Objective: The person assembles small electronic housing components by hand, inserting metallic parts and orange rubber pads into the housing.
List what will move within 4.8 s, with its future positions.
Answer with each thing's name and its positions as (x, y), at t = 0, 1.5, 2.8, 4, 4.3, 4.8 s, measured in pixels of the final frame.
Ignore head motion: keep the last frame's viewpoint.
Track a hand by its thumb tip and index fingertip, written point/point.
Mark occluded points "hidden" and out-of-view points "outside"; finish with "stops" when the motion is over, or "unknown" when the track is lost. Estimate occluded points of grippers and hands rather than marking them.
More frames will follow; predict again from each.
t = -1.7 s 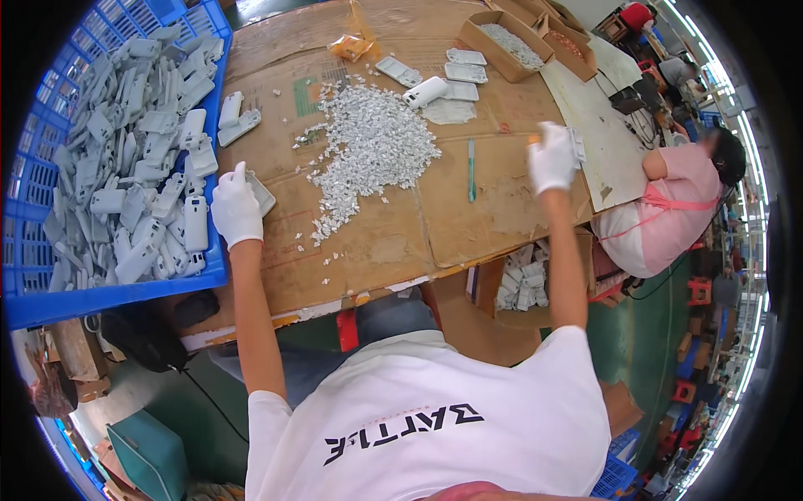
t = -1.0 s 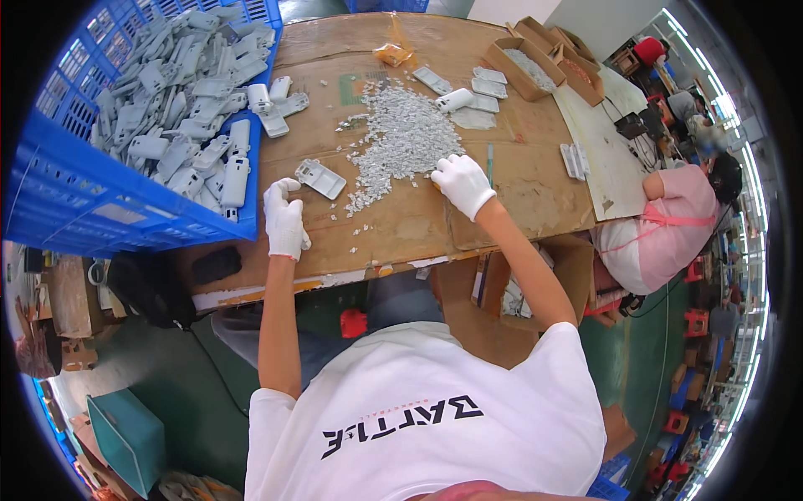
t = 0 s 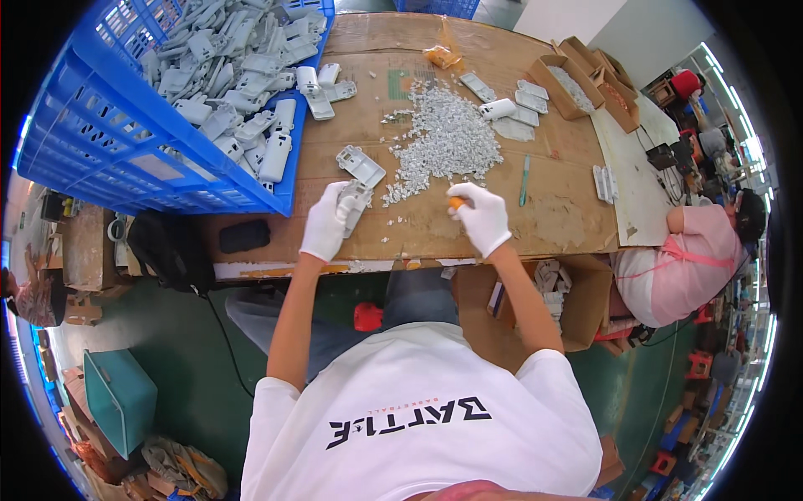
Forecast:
small orange tool: (455, 203) (418, 221) hidden hidden hidden (536, 199)
white plastic housing: (353, 207) (399, 223) (399, 220) (425, 218) (428, 227) (546, 183)
left hand: (352, 203)/(350, 186) (402, 227)/(398, 207) (395, 219)/(396, 209) (419, 230)/(417, 199) (421, 240)/(419, 205) (401, 205)/(392, 168)
right hand: (457, 205)/(449, 196) (416, 219)/(410, 197) (395, 249)/(407, 217) (414, 249)/(414, 219) (416, 255)/(417, 230) (537, 201)/(548, 189)

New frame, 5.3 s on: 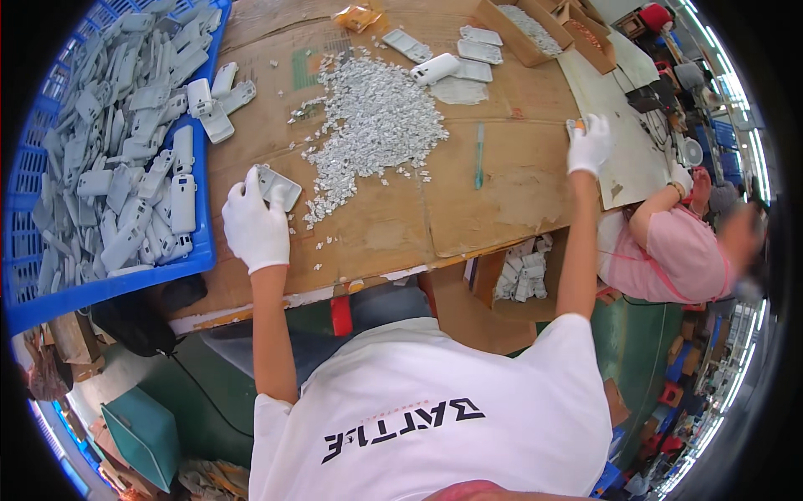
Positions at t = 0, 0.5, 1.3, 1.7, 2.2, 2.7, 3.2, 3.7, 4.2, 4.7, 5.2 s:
small orange tool: (578, 127) (522, 139) (409, 173) (386, 192) (348, 224) (350, 227) (352, 221) (343, 222) (356, 228) (318, 291) (334, 295)
white plastic housing: (276, 188) (284, 187) (317, 232) (322, 232) (335, 217) (337, 222) (334, 223) (325, 226) (335, 244) (300, 254) (317, 260)
left hand: (275, 192)/(252, 170) (265, 184)/(263, 170) (322, 239)/(299, 199) (318, 235)/(301, 212) (341, 226)/(328, 200) (344, 228)/(331, 208) (340, 234)/(332, 215) (332, 237)/(325, 216) (334, 246)/(332, 226) (295, 249)/(292, 232) (319, 276)/(307, 230)
right hand: (572, 127)/(577, 121) (406, 199)/(394, 188) (412, 177)/(409, 173) (413, 178)/(408, 174) (350, 225)/(339, 217) (345, 225)/(341, 218) (349, 223)/(342, 213) (337, 225)/(327, 209) (351, 229)/(352, 222) (321, 279)/(307, 252) (327, 277)/(323, 255)

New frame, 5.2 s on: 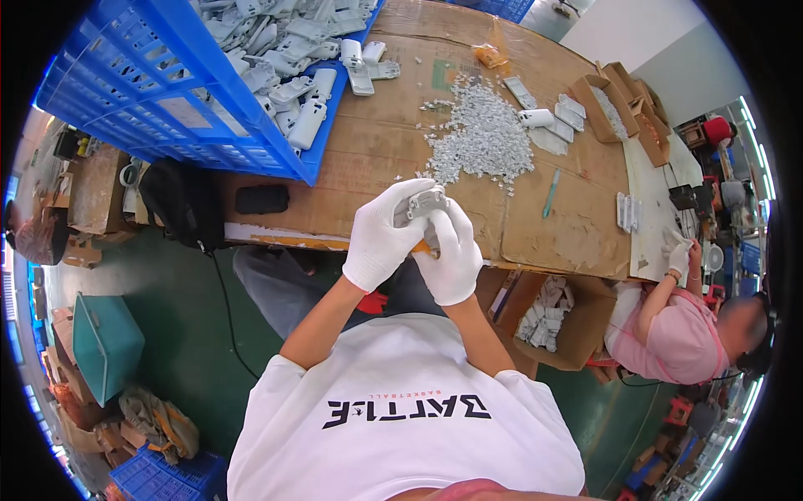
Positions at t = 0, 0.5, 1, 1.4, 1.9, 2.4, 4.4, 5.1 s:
small orange tool: (420, 248) hidden hidden hidden hidden hidden (628, 207) (551, 209)
white plastic housing: (425, 209) (423, 212) (433, 222) (422, 215) hidden hidden (617, 209) (622, 211)
white plastic housing: (306, 124) (306, 124) (306, 124) (306, 124) hidden hidden (314, 113) (395, 194)
left hand: (422, 222)/(427, 183) (419, 223)/(422, 189) (431, 234)/(427, 200) (428, 228)/(429, 199) (445, 218)/(449, 183) (449, 235)/(457, 202) (314, 120)/(309, 113) (369, 192)/(373, 163)
right hand: (416, 234)/(432, 207) (409, 237)/(430, 208) (420, 246)/(428, 218) (424, 240)/(429, 211) (435, 230)/(450, 200) (431, 239)/(444, 209) (626, 208)/(636, 206) (496, 213)/(495, 212)

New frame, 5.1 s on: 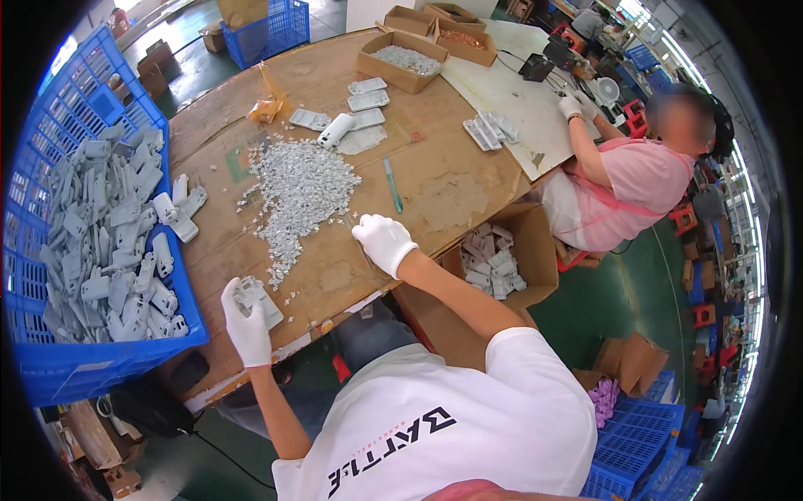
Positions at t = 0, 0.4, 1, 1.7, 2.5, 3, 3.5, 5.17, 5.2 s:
small orange tool: (404, 195) (333, 263) (310, 277) (303, 282) hidden hidden hidden (311, 272) (312, 272)
white plastic housing: (258, 303) (290, 293) (287, 302) (277, 307) (275, 311) (276, 299) (468, 125) (473, 133) (473, 133)
white plastic housing: (183, 227) (183, 227) (183, 227) (183, 227) (183, 227) (183, 227) (178, 216) (290, 283) (291, 282)
left hand: (253, 304)/(239, 280) (296, 285)/(274, 264) (304, 292)/(288, 271) (289, 292)/(280, 281) (291, 305)/(267, 282) (298, 296)/(275, 274) (188, 208)/(171, 215) (298, 280)/(291, 268) (298, 280)/(293, 269)
right hand: (364, 236)/(364, 235) (337, 259)/(328, 252) (309, 276)/(298, 266) (306, 282)/(295, 272) (313, 315)/(285, 296) (310, 308)/(287, 283) (465, 136)/(471, 120) (312, 271)/(292, 260) (313, 271)/(295, 259)

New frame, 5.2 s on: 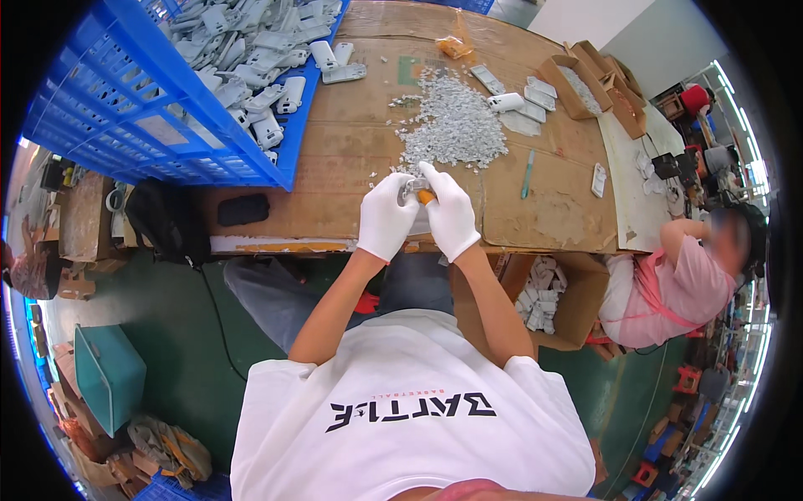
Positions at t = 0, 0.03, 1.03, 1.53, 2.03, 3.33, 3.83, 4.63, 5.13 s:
small orange tool: (425, 197) (426, 197) (429, 228) (453, 186) (564, 192) (563, 188) (565, 183) (587, 183) (587, 183)
white plastic housing: (412, 192) (412, 192) (425, 182) (457, 159) (579, 180) (574, 177) (573, 176) (570, 186) (570, 186)
left hand: (411, 196)/(413, 182) (411, 196)/(413, 184) (419, 185)/(419, 176) (460, 168)/(446, 149) (283, 99)/(273, 99) (320, 145)/(315, 126) (324, 143)/(319, 124) (317, 148)/(313, 125) (317, 146)/(313, 124)
right hand: (426, 197)/(417, 176) (427, 197)/(419, 177) (423, 219)/(429, 185) (454, 185)/(463, 154) (563, 191)/(577, 176) (562, 186)/(569, 177) (563, 184)/(570, 175) (586, 184)/(594, 182) (585, 182)/(592, 182)

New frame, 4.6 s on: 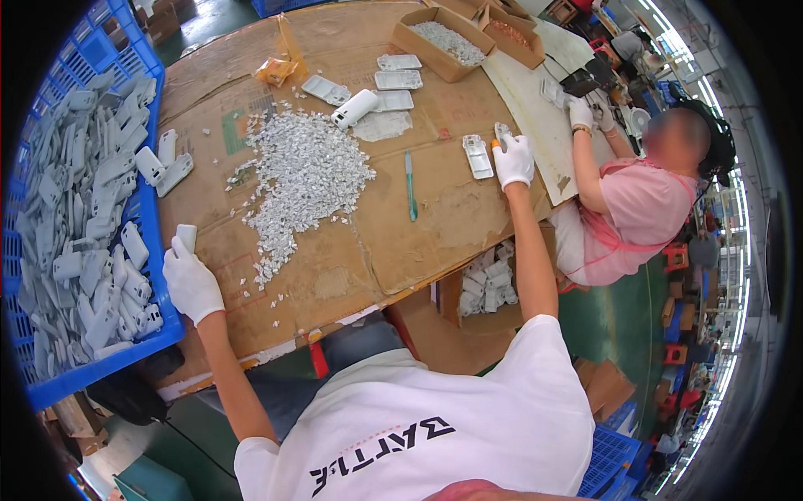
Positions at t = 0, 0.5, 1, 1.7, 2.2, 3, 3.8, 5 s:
small orange tool: (496, 144) (496, 144) (475, 160) (487, 160) (393, 210) (363, 211) (357, 211) (311, 280)
white plastic housing: (504, 138) (502, 138) (532, 159) stops
white plastic housing: (477, 157) (477, 157) (488, 150) (491, 146) (524, 154) stops
white plastic housing: (184, 240) (184, 239) (186, 238) (182, 243) (202, 259) (243, 289) (315, 287) (298, 291)
left hand: (191, 259)/(174, 241) (189, 257)/(174, 240) (190, 255)/(175, 238) (190, 257)/(174, 240) (177, 232)/(168, 208) (242, 297)/(226, 265) (317, 295)/(301, 259) (295, 289)/(289, 279)
right hand: (495, 145)/(503, 140) (492, 144)/(501, 139) (475, 160)/(486, 135) (491, 159)/(497, 143) (404, 203)/(394, 184) (365, 209)/(363, 209) (360, 210)/(354, 208) (312, 277)/(296, 265)

